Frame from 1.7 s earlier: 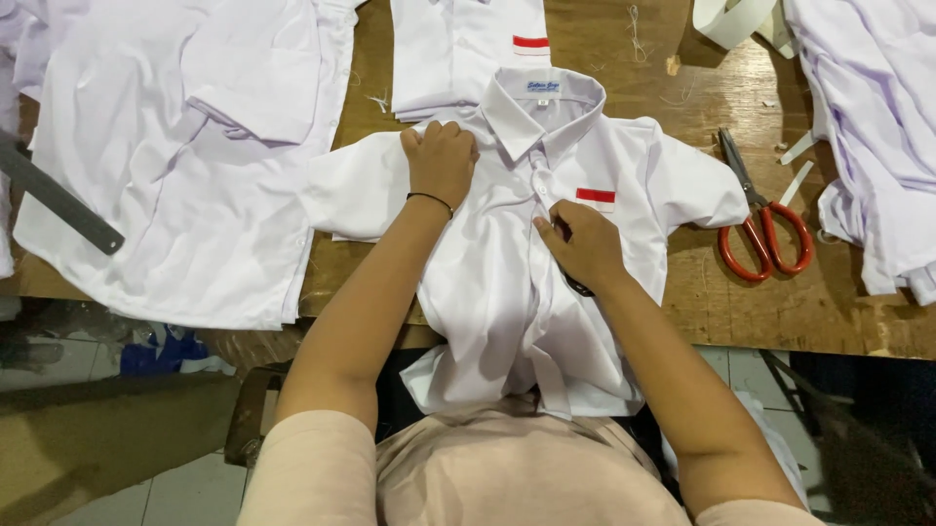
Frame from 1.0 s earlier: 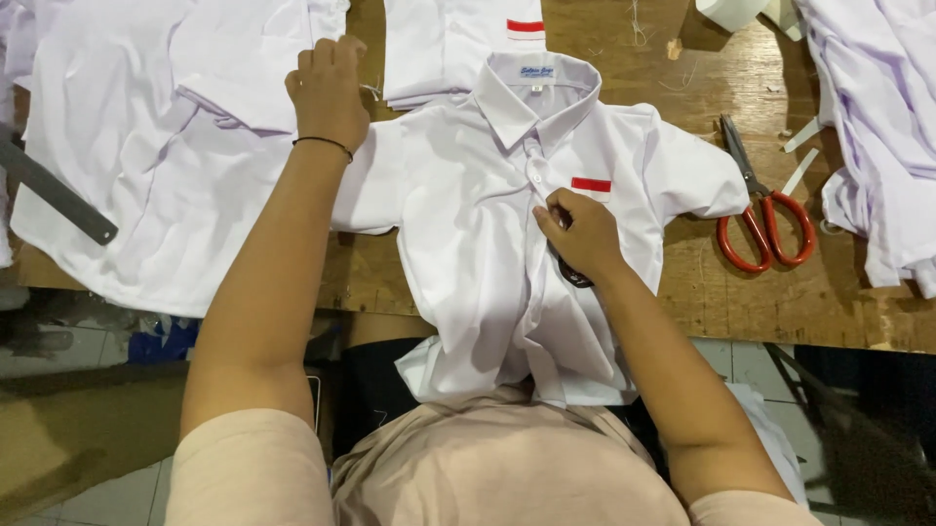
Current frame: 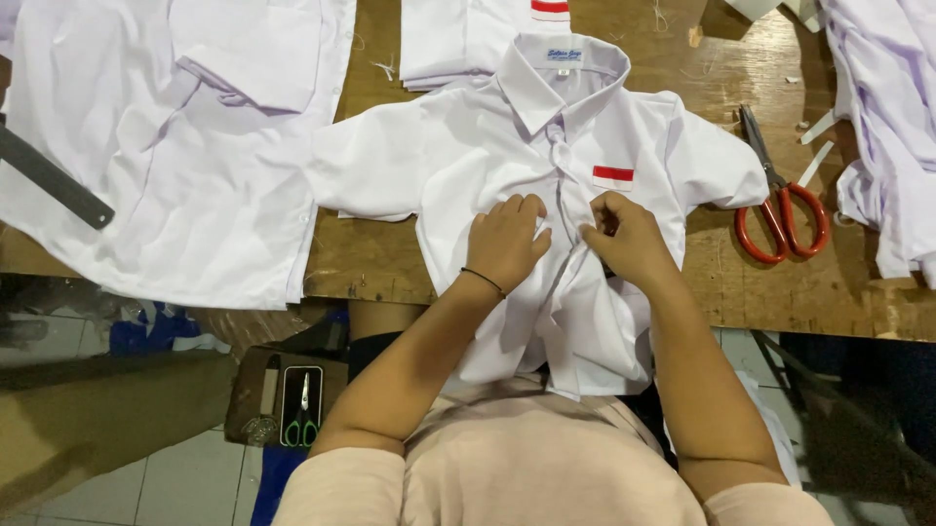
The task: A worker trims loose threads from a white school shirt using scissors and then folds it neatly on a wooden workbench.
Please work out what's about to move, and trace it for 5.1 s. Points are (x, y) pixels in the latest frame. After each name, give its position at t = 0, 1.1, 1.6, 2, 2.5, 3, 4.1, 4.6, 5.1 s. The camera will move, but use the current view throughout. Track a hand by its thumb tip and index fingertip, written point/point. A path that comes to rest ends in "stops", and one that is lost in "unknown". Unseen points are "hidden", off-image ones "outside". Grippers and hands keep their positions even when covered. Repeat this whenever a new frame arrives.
left hand: (548, 233)/(539, 218) (556, 225)/(556, 218) (554, 225)/(552, 215) (553, 226)/(555, 218) (553, 224)/(552, 217) (551, 222)/(552, 217) (568, 227)/(556, 215) (562, 216)/(556, 223) (554, 206)/(555, 217)
right hand: (585, 231)/(591, 223) (560, 240)/(565, 244) (567, 226)/(578, 226) (563, 223)/(573, 229) (559, 226)/(572, 228) (555, 232)/(570, 229) (565, 229)/(572, 221) (570, 223)/(575, 226) (570, 220)/(572, 216)

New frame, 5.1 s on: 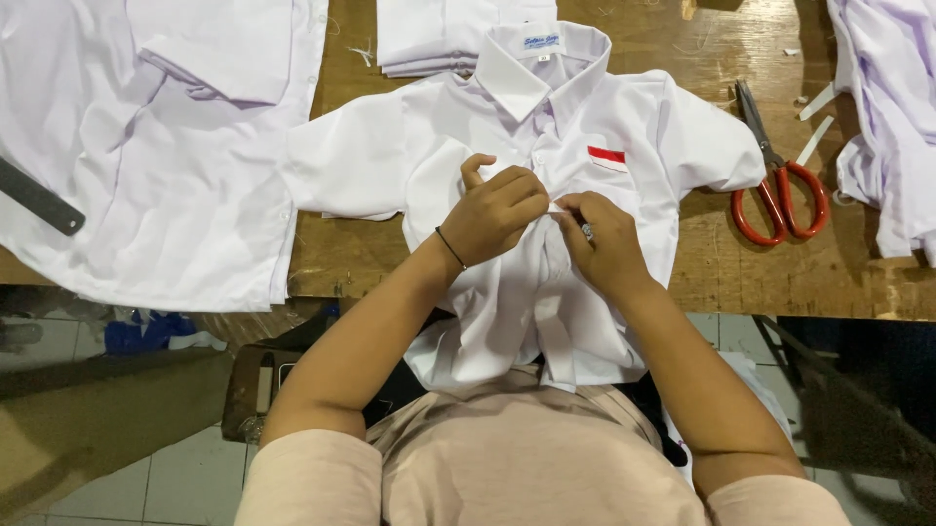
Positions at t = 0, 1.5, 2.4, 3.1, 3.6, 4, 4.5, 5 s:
left hand: (539, 196)/(540, 208) (530, 199)/(541, 203) (529, 198)/(541, 200) (540, 209)/(545, 188) (537, 205)/(547, 183) (527, 240)/(541, 230) (509, 267)/(521, 260) (540, 304)/(515, 276)
right hand: (556, 211)/(558, 206) (553, 212)/(555, 219) (549, 210)/(551, 210) (555, 205)/(556, 207) (564, 219)/(563, 209) (575, 297)/(559, 259) (589, 277)/(583, 267) (716, 177)/(727, 150)

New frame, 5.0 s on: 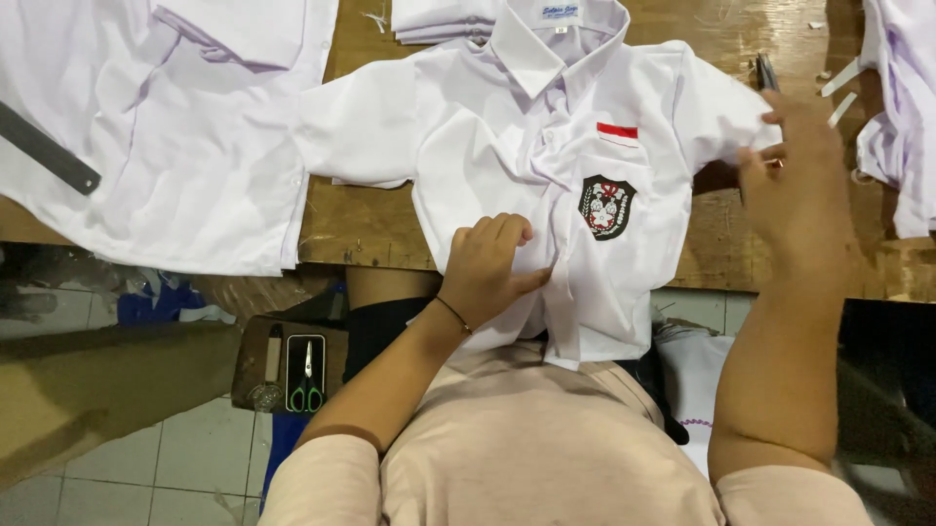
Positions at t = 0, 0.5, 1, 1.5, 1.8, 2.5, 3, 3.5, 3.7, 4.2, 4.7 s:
left hand: (548, 271)/(525, 243) (505, 240)/(502, 234) (514, 243)/(520, 226) (523, 260)/(526, 232) (538, 261)/(531, 243) (543, 256)/(540, 249) (541, 251)/(536, 251) (534, 260)/(529, 225) (527, 258)/(538, 200) (534, 253)/(547, 234) (550, 251)/(536, 252)
right hand: (733, 144)/(746, 116) (557, 254)/(566, 252) (568, 254)/(565, 235) (553, 272)/(556, 267) (551, 267)/(552, 267) (539, 256)/(547, 257) (541, 256)/(555, 257) (538, 261)/(550, 256) (547, 265)/(547, 254) (542, 269)/(546, 260) (544, 254)/(559, 259)

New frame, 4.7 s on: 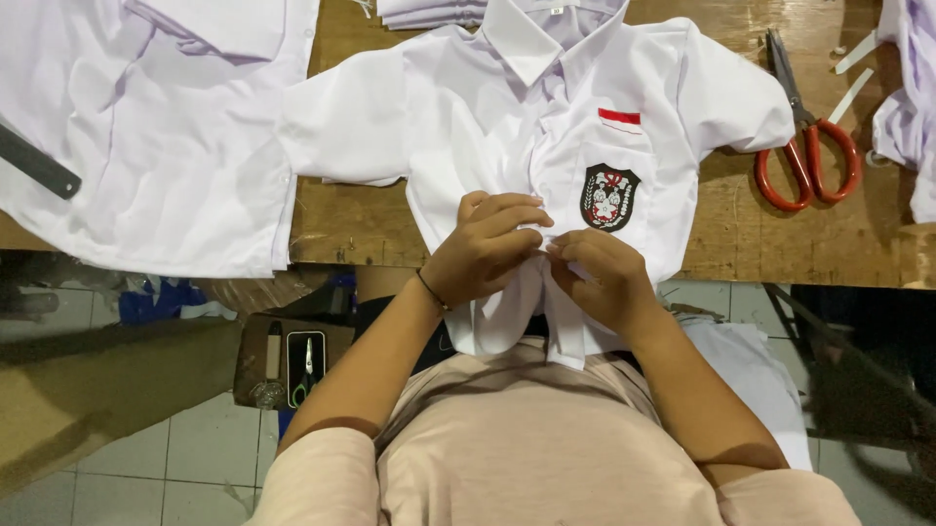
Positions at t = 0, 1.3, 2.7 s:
left hand: (548, 252)/(533, 253) (540, 244)/(533, 230) (424, 72)/(406, 57)
right hand: (542, 254)/(557, 259) (559, 241)/(563, 224) (629, 62)/(655, 44)

